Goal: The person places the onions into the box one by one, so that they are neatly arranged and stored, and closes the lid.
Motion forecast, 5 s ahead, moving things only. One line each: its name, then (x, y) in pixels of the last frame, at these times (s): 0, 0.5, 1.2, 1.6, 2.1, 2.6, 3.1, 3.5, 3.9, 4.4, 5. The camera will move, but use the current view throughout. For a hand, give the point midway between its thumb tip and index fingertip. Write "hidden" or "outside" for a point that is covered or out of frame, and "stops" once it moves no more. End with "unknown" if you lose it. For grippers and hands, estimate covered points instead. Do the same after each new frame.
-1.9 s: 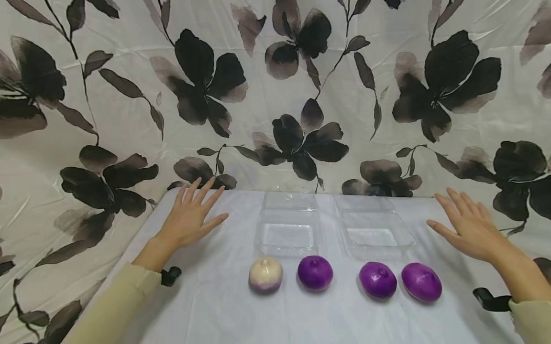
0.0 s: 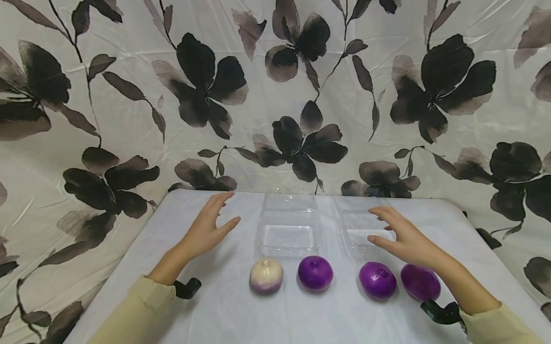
purple onion: (315, 273) (315, 273) (315, 273) (315, 273) (314, 272) (314, 273) (312, 274) (309, 268) (306, 257) (301, 246) (295, 237)
left hand: (230, 205) (240, 210) (246, 215) (247, 217) (251, 221) stops
right hand: (358, 222) (339, 231) (315, 253) (309, 261) (305, 265) (303, 266) (302, 268) (298, 261) (295, 251) (292, 242) (286, 231)

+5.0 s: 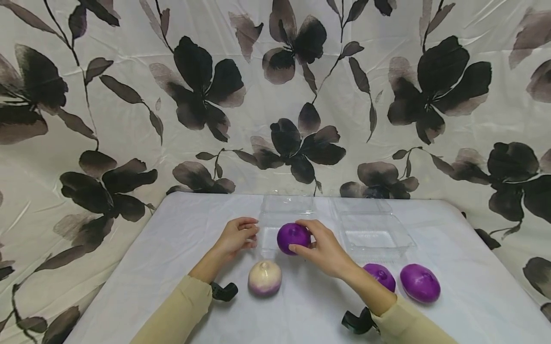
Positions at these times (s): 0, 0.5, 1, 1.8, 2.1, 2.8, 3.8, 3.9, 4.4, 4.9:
purple onion: (294, 239) (283, 232) (277, 230) stops
right hand: (285, 234) (274, 228) (269, 225) (267, 228) (267, 229) (269, 229) (282, 235) (281, 239) (274, 254) (259, 273)

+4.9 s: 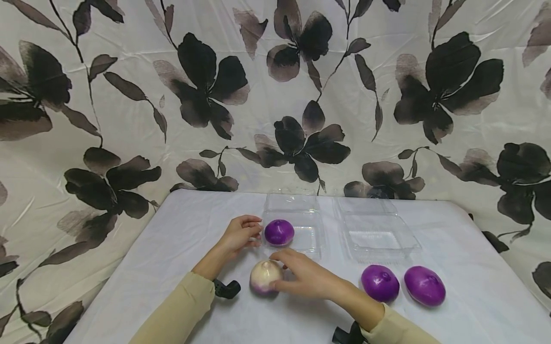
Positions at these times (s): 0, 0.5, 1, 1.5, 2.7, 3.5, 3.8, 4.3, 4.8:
white onion: (267, 277) (265, 279) (264, 279) (276, 264) (311, 232) (307, 232) (306, 235) stops
right hand: (261, 272) (255, 273) (256, 273) (267, 260) (303, 227) (296, 229) (294, 231) (294, 231) (298, 221)

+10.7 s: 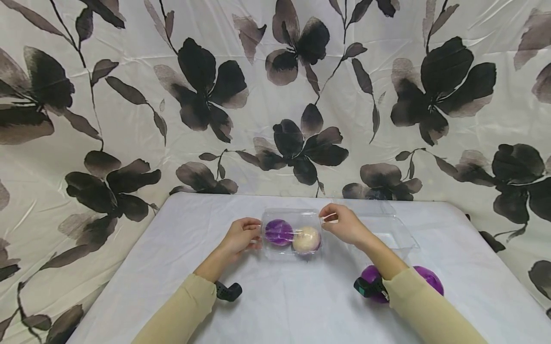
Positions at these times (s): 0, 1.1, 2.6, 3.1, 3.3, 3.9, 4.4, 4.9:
left hand: (254, 225) (251, 225) (255, 238) stops
right hand: (312, 220) (315, 225) (315, 226) (316, 233) (317, 237) (314, 240) stops

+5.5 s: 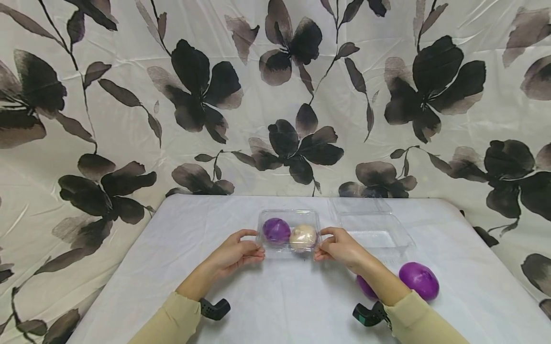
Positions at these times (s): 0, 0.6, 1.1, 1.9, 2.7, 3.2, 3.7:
left hand: (251, 238) (248, 239) (243, 232) (276, 224) (325, 230) (341, 229) (334, 229)
right hand: (311, 238) (315, 240) (321, 240) (358, 242) (417, 253) (418, 266) (411, 270)

